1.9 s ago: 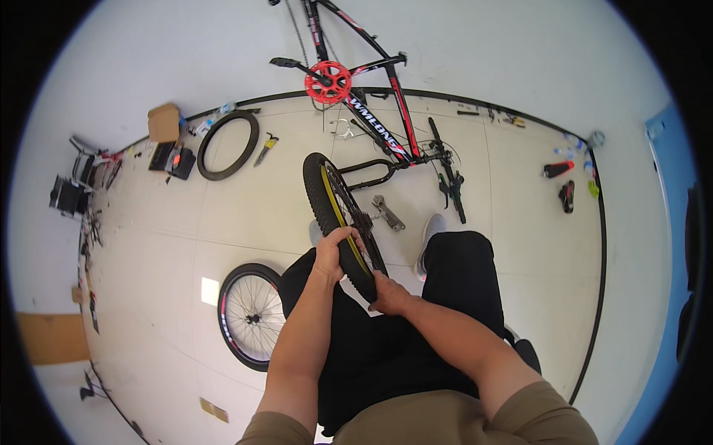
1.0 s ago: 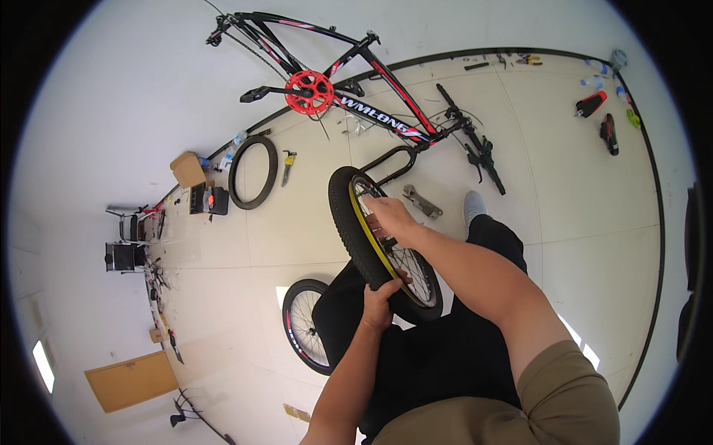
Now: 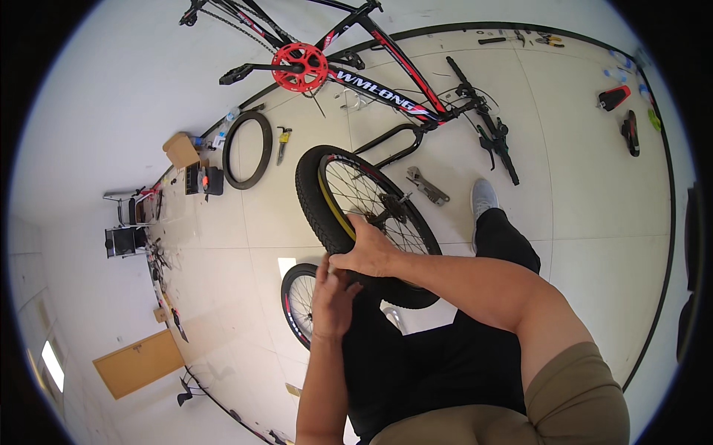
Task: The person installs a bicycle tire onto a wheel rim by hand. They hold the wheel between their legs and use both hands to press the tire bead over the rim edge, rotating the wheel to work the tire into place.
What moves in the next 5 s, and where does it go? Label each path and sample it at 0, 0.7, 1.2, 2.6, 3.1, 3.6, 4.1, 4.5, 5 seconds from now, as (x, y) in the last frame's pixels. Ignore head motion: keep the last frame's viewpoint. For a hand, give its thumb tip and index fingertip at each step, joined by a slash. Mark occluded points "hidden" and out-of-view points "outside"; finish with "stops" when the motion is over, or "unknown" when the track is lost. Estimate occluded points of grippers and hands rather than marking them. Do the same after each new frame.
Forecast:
bicycle wheel with black tire and yellow rim tape: (371, 226) (365, 237) (366, 239) (367, 244) (369, 245) (369, 243) (380, 246) (375, 236) (363, 232)
left hand: (333, 277)/(332, 253) (332, 245)/(327, 237) (333, 251)/(323, 243) (323, 254)/(331, 242) (308, 246)/(334, 231) (305, 238)/(338, 222) (343, 253)/(370, 242) (352, 258)/(381, 251) (314, 258)/(333, 240)
right hand: (335, 259)/(345, 225) (343, 241)/(339, 256) (344, 242)/(348, 248) (345, 245)/(349, 247) (348, 250)/(349, 254) (361, 222)/(373, 236) (333, 217)/(340, 221) (326, 243)/(340, 205) (334, 261)/(344, 210)

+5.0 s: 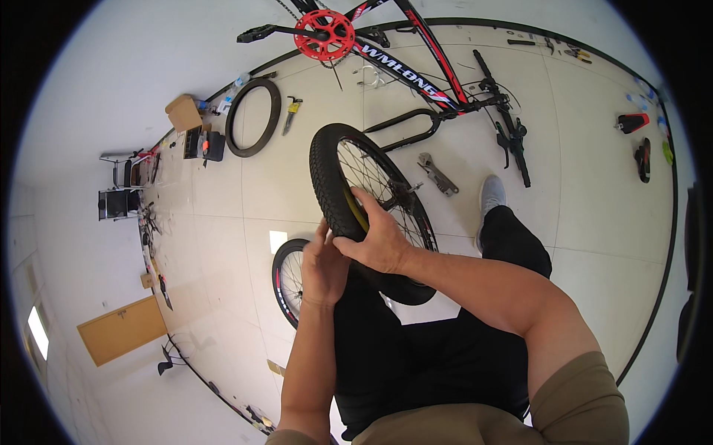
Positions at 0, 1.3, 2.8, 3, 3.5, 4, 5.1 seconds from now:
bicycle wheel with black tire and yellow rim tape: (373, 212) (377, 224) (395, 225) (396, 224) (394, 224) stops
left hand: (318, 234)/(339, 217) (321, 215)/(346, 196) (343, 209)/(383, 219) (339, 210)/(385, 220) (337, 211)/(382, 221) (331, 215)/(377, 225) (383, 261)/(367, 251)
right hand: (340, 240)/(355, 186) (372, 181)/(371, 191) (346, 180)/(355, 178) (345, 180)/(352, 178) (347, 183)/(356, 180) (339, 189)/(350, 189) (344, 175)/(351, 176)

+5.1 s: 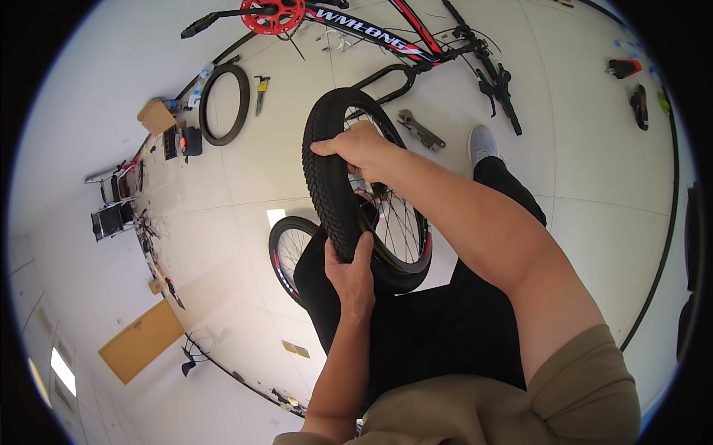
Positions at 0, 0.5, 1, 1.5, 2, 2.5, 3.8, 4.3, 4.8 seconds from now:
left hand: (367, 233)/(350, 223) (371, 231)/(352, 224) (362, 228)/(345, 222) (354, 215)/(339, 212) (313, 204)/(345, 203) (304, 187)/(345, 189) (304, 195)/(338, 193) stops
right hand: (312, 148)/(322, 147) (312, 153)/(320, 154) (313, 155)/(323, 172) (312, 161)/(326, 177) (309, 161)/(322, 172) (310, 152)/(323, 163) (309, 159)/(332, 164) stops

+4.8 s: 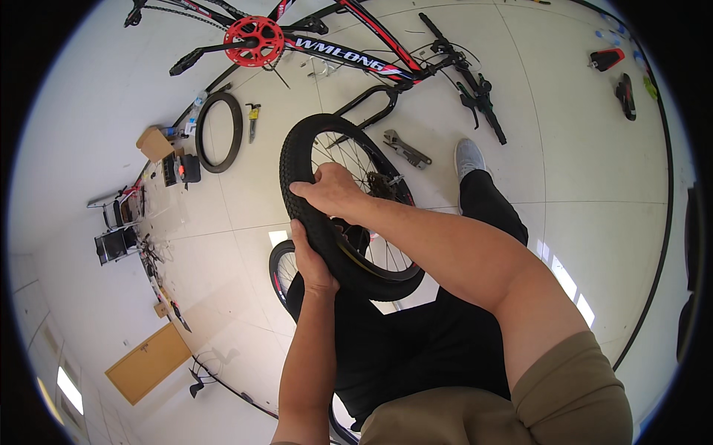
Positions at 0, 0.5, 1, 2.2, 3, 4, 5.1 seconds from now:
bicycle wheel with black tire and yellow rim tape: (353, 207) (352, 208) (351, 210) (351, 209) (348, 209) (330, 197) (322, 194)
left hand: (292, 221)/(326, 216) (290, 226)/(322, 221) (289, 234)/(323, 227) (288, 231)/(324, 225) (363, 253)/(364, 233) (260, 222)/(273, 201) (281, 223)/(290, 216)
right hand: (296, 187)/(319, 193) (294, 193)/(317, 197) (292, 200)/(315, 206) (292, 197)/(315, 201) (305, 154)/(309, 162) (325, 258)/(324, 210) (343, 238)/(339, 216)

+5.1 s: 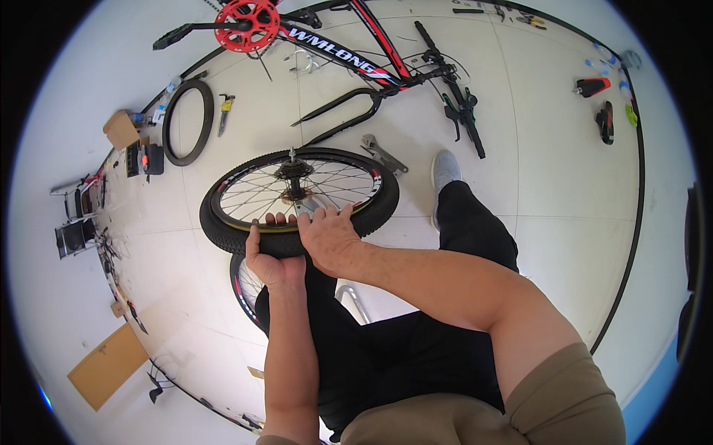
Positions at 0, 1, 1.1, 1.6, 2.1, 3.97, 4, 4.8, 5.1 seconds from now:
bicycle wheel with black tire and yellow rim tape: (299, 198) (275, 189) (274, 189) (279, 186) (277, 184) (281, 188) (282, 188) (286, 191) (288, 192)
left hand: (254, 227)/(264, 219) (235, 206)/(250, 186) (232, 206)/(251, 184) (221, 205)/(244, 178) (228, 195)/(237, 189) (252, 197)/(240, 203) (252, 196)/(240, 202) (249, 195)/(262, 193) (250, 193)/(266, 193)
right hand: (318, 245)/(315, 222) (312, 226)/(305, 198) (310, 230)/(307, 202) (306, 242)/(307, 198) (285, 227)/(289, 189) (289, 225)/(284, 218) (289, 223)/(284, 215) (307, 174)/(298, 166) (321, 158)/(313, 152)

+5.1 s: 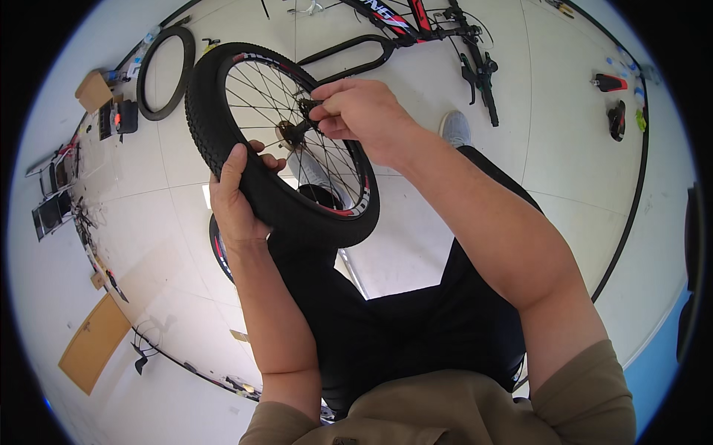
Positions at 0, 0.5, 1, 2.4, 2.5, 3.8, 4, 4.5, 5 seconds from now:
bicycle wheel with black tire and yellow rim tape: (284, 144) (290, 145) (307, 168) (318, 179) (315, 182) (319, 183) (320, 183) (326, 188) (350, 176)
left hand: (236, 146)/(256, 145) (266, 167)/(281, 158) (248, 233)/(264, 205) (282, 223)/(267, 210) (277, 224)/(268, 210) (241, 159)/(230, 157) (242, 158)/(221, 156) (273, 168)/(252, 163) (334, 157)/(281, 125)
right hand: (329, 103)/(318, 96) (329, 93)/(321, 88) (260, 192)/(273, 180) (324, 283)/(330, 253) (326, 286)/(333, 255) (341, 289)/(354, 262) (340, 290)/(351, 263) (352, 284)/(356, 260) (353, 271)/(362, 245)

